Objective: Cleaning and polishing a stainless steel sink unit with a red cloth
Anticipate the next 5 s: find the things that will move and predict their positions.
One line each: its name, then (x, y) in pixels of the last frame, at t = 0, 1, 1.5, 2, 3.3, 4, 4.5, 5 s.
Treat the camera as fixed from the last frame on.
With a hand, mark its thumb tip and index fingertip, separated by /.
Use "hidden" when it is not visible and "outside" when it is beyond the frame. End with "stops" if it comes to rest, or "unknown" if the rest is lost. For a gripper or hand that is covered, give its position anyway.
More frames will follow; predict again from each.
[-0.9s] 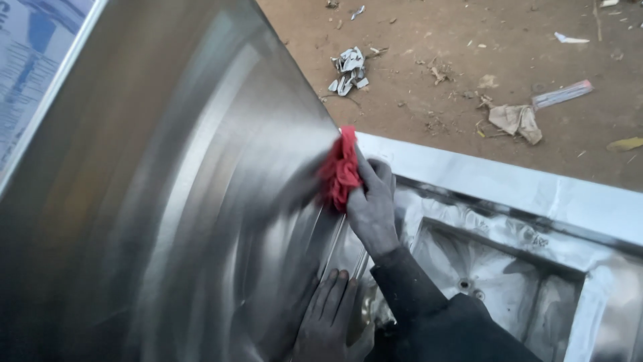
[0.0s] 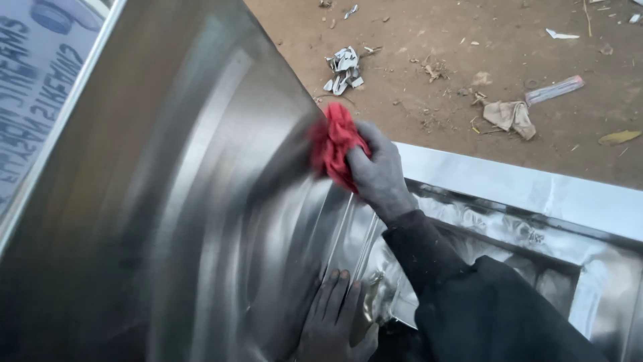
red cloth: (341, 144) (358, 174) (332, 174) (329, 167) (234, 59) outside (330, 46) (335, 150)
right hand: (348, 147)/(338, 134) (363, 188)/(360, 163) (338, 193)/(339, 151) (340, 181)/(336, 143) (267, 131)/outside outside (326, 10)/(316, 26) (342, 138)/(331, 124)

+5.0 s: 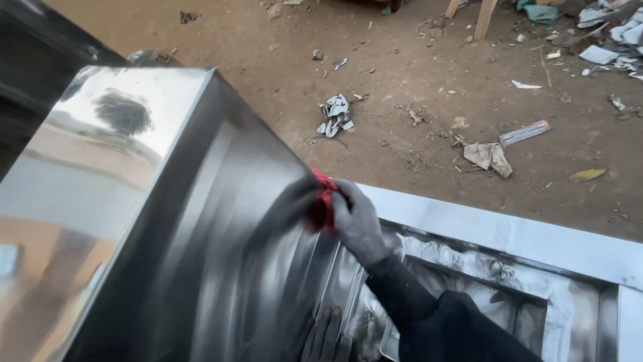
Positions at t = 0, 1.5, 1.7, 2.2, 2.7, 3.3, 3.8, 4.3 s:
red cloth: (325, 201) (274, 152) (268, 140) (352, 225) (354, 222) (365, 193) (379, 199) (508, 208)
left hand: (349, 341)/(349, 335) (364, 359)/(348, 342) (363, 354)/(352, 342) outside/(355, 335) (363, 360)/(355, 335) (362, 359)/(353, 335) (358, 353)/(352, 336) (360, 360)/(354, 338)
right hand: (331, 192)/(322, 179) (278, 142)/(265, 133) (286, 154)/(275, 131) (350, 254)/(346, 229) (363, 240)/(352, 224) (372, 218)/(360, 207) (388, 211)/(377, 194) (494, 251)/(493, 215)

